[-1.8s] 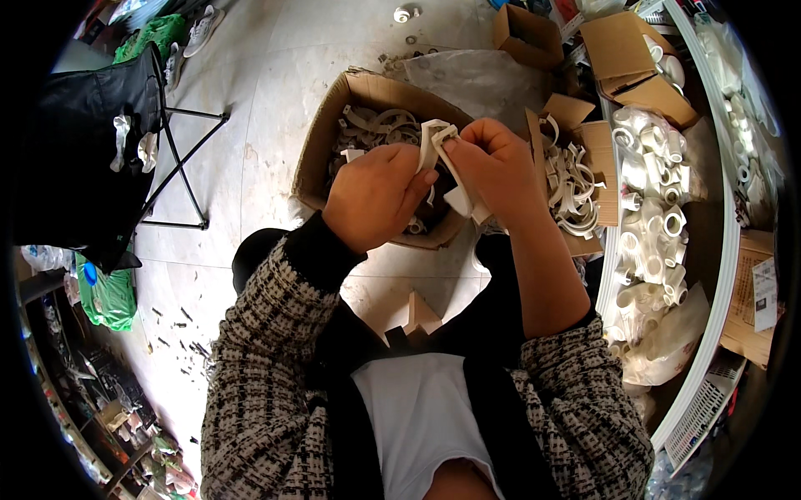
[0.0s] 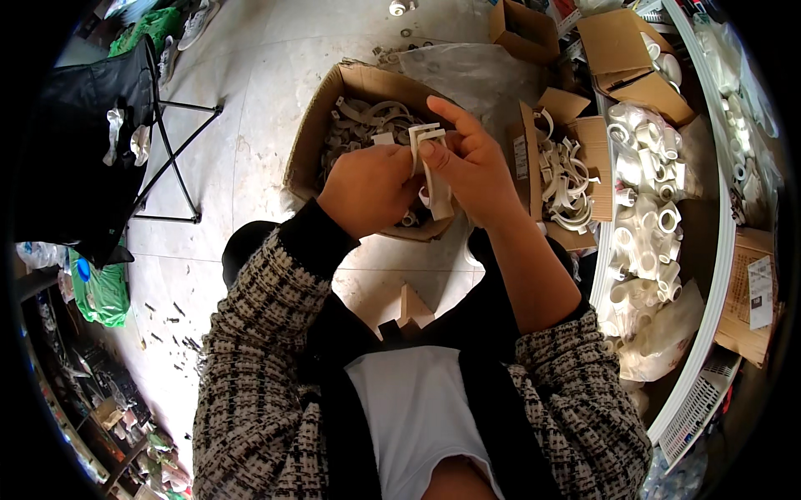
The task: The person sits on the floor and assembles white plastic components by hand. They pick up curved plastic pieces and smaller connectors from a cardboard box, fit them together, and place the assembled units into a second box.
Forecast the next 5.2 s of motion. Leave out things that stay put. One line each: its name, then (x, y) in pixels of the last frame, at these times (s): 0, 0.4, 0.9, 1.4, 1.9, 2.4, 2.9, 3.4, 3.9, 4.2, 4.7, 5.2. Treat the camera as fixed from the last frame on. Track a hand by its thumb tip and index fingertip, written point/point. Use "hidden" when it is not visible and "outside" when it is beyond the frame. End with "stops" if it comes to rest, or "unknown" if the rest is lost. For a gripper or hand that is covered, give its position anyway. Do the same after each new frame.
white curved pipe clamp half: (417, 146) (417, 154) (406, 144) (393, 129) (448, 136) (423, 139) (411, 171) (410, 152) (419, 139) (421, 144) (417, 130) (400, 140)
white curved pipe clamp half with screw: (437, 179) (442, 184) (429, 183) (408, 168) (484, 151) (463, 149) (440, 159) (440, 151) (449, 163) (443, 181) (456, 203) (448, 184)
left hand: (413, 179)/(408, 172) (420, 188)/(419, 172) (413, 155)/(416, 131) (390, 136)/(385, 117) (415, 191)/(411, 149) (395, 174)/(402, 141) (390, 119)/(429, 119) (400, 133)/(422, 117) (414, 157)/(430, 122) (418, 166)/(429, 131) (412, 151)/(424, 115) (399, 155)/(424, 121)
right hand: (423, 146)/(422, 120) (424, 161)/(430, 128) (430, 162)/(426, 133) (400, 205)/(421, 199) (420, 219)/(438, 210) (409, 211)/(426, 203) (441, 171)/(433, 170) (450, 151)/(438, 158) (447, 157)/(445, 126) (439, 152)/(441, 126) (437, 158)/(441, 120) (449, 167)/(448, 139)

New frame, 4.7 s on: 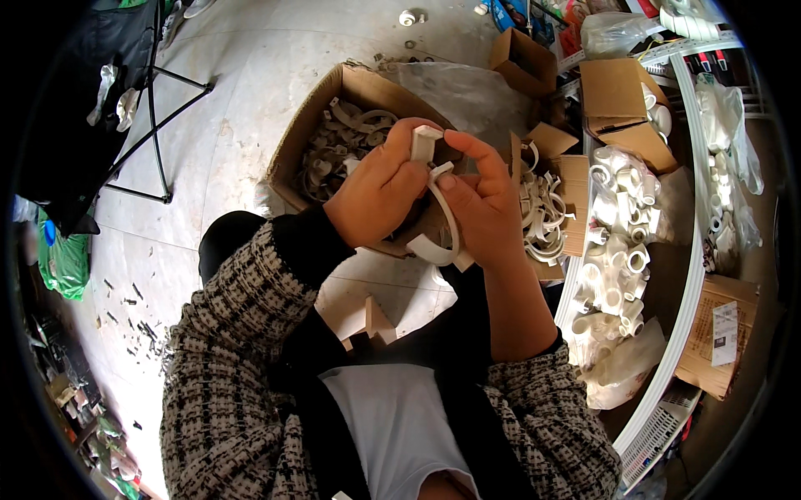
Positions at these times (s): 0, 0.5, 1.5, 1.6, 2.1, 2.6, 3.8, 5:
white curved pipe clamp half: (423, 146) (405, 154) (424, 173) (424, 174) (423, 183) (418, 171) (417, 182) (403, 235)
white curved pipe clamp half with screw: (451, 225) (448, 205) (438, 188) (438, 187) (459, 228) (430, 184) (492, 232) (470, 252)
left hand: (416, 166)/(432, 132) (404, 169)/(432, 138) (415, 198)/(424, 153) (415, 197)/(423, 156) (422, 205)/(417, 181) (428, 209)/(420, 151) (422, 163)/(421, 187) (433, 171)/(441, 201)
right hand: (440, 178)/(448, 140) (452, 189)/(455, 161) (444, 189)/(447, 172) (445, 188)/(450, 170) (440, 187)/(443, 167) (437, 161)/(434, 149) (481, 175)/(477, 182) (452, 207)/(433, 183)

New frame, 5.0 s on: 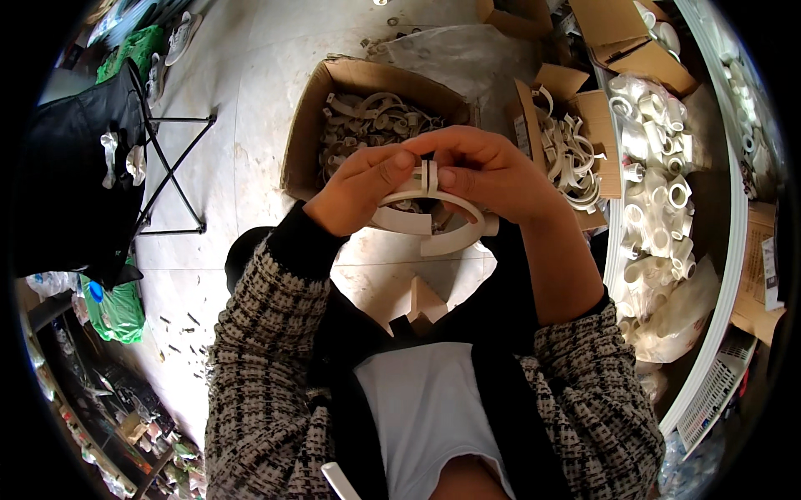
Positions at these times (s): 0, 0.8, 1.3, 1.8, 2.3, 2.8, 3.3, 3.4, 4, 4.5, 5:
white curved pipe clamp half: (398, 215) (384, 183) (392, 151) (399, 145) (409, 146) (412, 142) (410, 141) (410, 139) (397, 110) stops
white curved pipe clamp half with screw: (471, 219) (449, 201) (453, 179) (453, 175) (441, 172) (437, 167) (432, 163) (431, 162) (427, 158) stops
left hand: (411, 143)/(432, 171) (338, 116)/(355, 106) (333, 108)/(351, 110) (377, 135)/(376, 123) (393, 140)/(401, 128) (395, 140)/(399, 127) (397, 136)/(400, 125) (396, 135)/(400, 122) (389, 138)/(390, 129) (393, 143)/(395, 135) (395, 139)/(396, 130)
right hand: (438, 176)/(416, 156) (438, 176)/(426, 167) (444, 147)/(434, 138) (439, 141)/(429, 133) (429, 148)/(421, 136) (421, 145)/(420, 130) (418, 145)/(414, 128) stops

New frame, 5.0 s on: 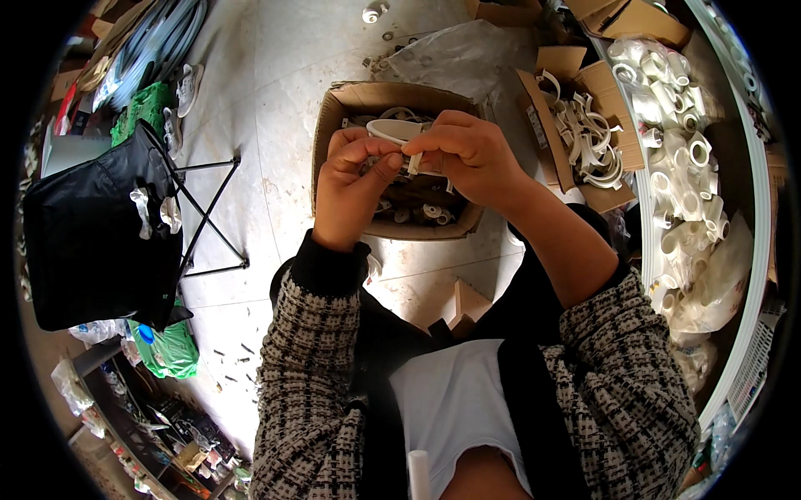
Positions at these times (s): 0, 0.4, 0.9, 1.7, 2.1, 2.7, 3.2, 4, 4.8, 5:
left hand: (399, 161)/(399, 152) (397, 162)/(390, 151) (395, 164)/(388, 154) (395, 158)/(346, 125) (397, 148)/(361, 133) (388, 157)/(358, 126) (388, 156)/(359, 130) (390, 158)/(375, 132) stops

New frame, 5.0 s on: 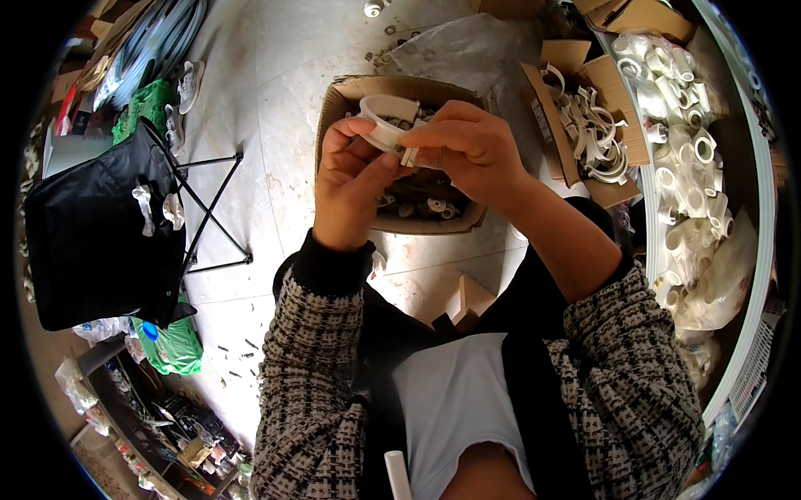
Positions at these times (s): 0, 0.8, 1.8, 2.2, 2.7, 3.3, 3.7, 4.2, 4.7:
white curved pipe clamp half: (382, 122) (383, 128) (379, 128) (383, 126) (362, 126) (385, 116) (371, 118) (527, 97) (567, 79)
white curved pipe clamp half with screw: (423, 160) (424, 164) (418, 167) (423, 162) (396, 170) (427, 149) (407, 163) (548, 123) (583, 108)
left hand: (390, 148)/(374, 125) (390, 152)/(373, 125) (386, 148)/(369, 121) (380, 142)/(368, 121) (376, 150)/(363, 123) (397, 137)/(380, 111) (387, 140)/(373, 108) (404, 148)/(403, 135) (423, 163)/(422, 157)
right hand: (416, 157)/(408, 142) (420, 157)/(406, 139) (423, 153)/(404, 141) (425, 151)/(410, 137) (416, 162)/(404, 151) (433, 141)/(418, 127) (426, 149)/(412, 136) (568, 116)/(563, 104) (639, 104)/(638, 92)

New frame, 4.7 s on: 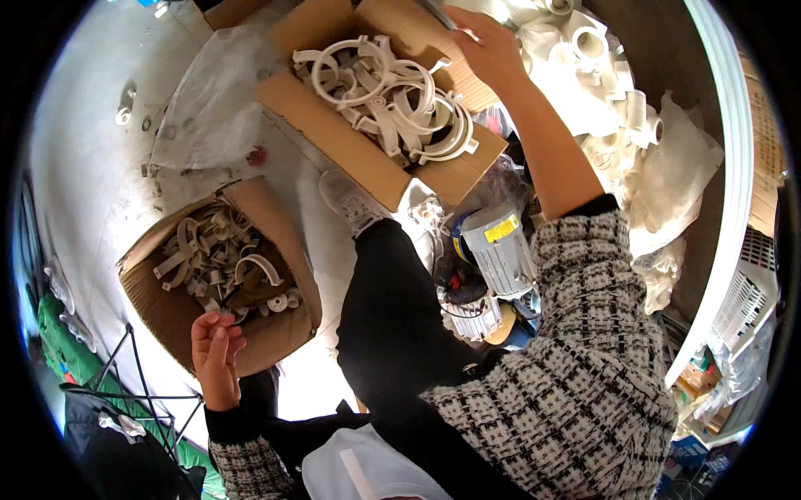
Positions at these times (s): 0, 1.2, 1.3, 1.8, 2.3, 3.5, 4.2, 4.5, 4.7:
white pipe clamp half with round socket: hidden (431, 112) (420, 122) (213, 289) (207, 334) (179, 359) (174, 352) (163, 365) (166, 358)
white curved pipe clamp half: hidden hidden hidden hidden hidden (165, 297) (183, 343) (175, 363) (177, 352)
left hand: (218, 327)/(216, 314) (262, 320)/(261, 306) (255, 335)/(253, 318) (202, 336)/(215, 311) (184, 332)/(188, 315) (160, 359)/(164, 341) (154, 358)/(155, 332) (142, 366)/(144, 346) (144, 365)/(143, 338)
right hand: (456, 28)/(448, 11) (435, 98)/(422, 117) (424, 103)/(404, 124) (216, 304)/(221, 282) (250, 229)/(255, 216) (190, 310)/(177, 298) (219, 368)/(169, 331) (204, 372)/(160, 368) (206, 365)/(188, 365)

